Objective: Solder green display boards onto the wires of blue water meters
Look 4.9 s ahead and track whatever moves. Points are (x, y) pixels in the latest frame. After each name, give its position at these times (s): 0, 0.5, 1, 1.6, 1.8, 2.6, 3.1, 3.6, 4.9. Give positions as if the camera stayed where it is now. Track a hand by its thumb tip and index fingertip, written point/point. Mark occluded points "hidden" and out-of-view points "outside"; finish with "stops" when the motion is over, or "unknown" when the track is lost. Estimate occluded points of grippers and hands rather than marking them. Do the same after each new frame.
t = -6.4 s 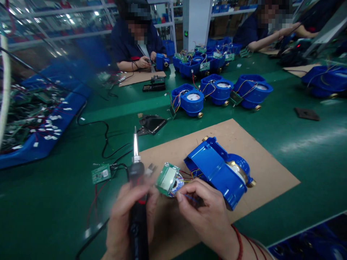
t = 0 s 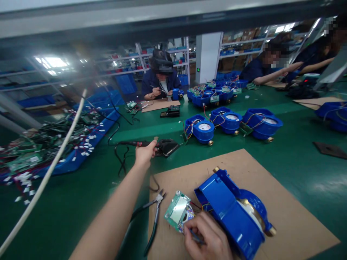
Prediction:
green display board: (178, 211) (179, 211) (182, 206) (180, 208) (180, 211) (180, 214) (179, 213) (181, 214) (180, 218)
left hand: (155, 140)/(155, 145) (170, 207)/(166, 217) (170, 211)/(170, 213) (169, 211)/(168, 216) (169, 214)/(168, 218) (168, 217)/(167, 220) (168, 216)/(168, 220) (169, 218)/(169, 221) (170, 230)/(167, 239)
right hand: (192, 229)/(187, 234) (190, 234)/(186, 234) (188, 233)/(190, 224) (187, 233)/(186, 229) (188, 233)/(185, 230) (196, 228)/(192, 218) (194, 230)/(190, 222) (202, 251)/(195, 245) (199, 220)/(195, 218)

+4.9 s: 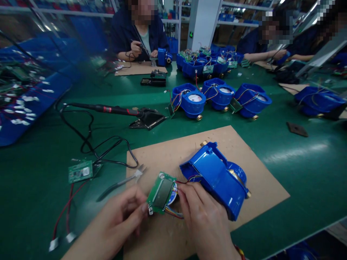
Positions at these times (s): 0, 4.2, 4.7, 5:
green display board: (162, 193) (267, 114) (268, 114) (272, 111)
blue water meter: (215, 178) (290, 114) (289, 111) (295, 113)
blue water meter: (252, 100) (252, 100) (259, 90) (262, 88)
right hand: (183, 193)/(178, 191) (315, 107)/(304, 109) (304, 109)/(297, 110) (307, 114)/(298, 115)

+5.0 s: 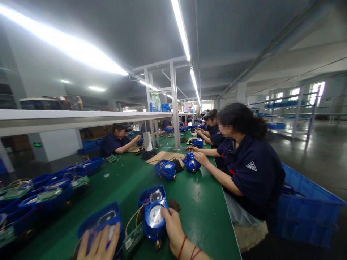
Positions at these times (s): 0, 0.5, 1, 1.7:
green display board: (133, 239) (137, 226) (131, 208) (115, 218)
blue water meter: (154, 213) (148, 209) (146, 195) (135, 203)
blue water meter: (107, 216) (121, 195) (128, 182) (108, 195)
right hand: (162, 205)/(159, 208) (156, 198)/(157, 201) (155, 186)/(154, 188) outside

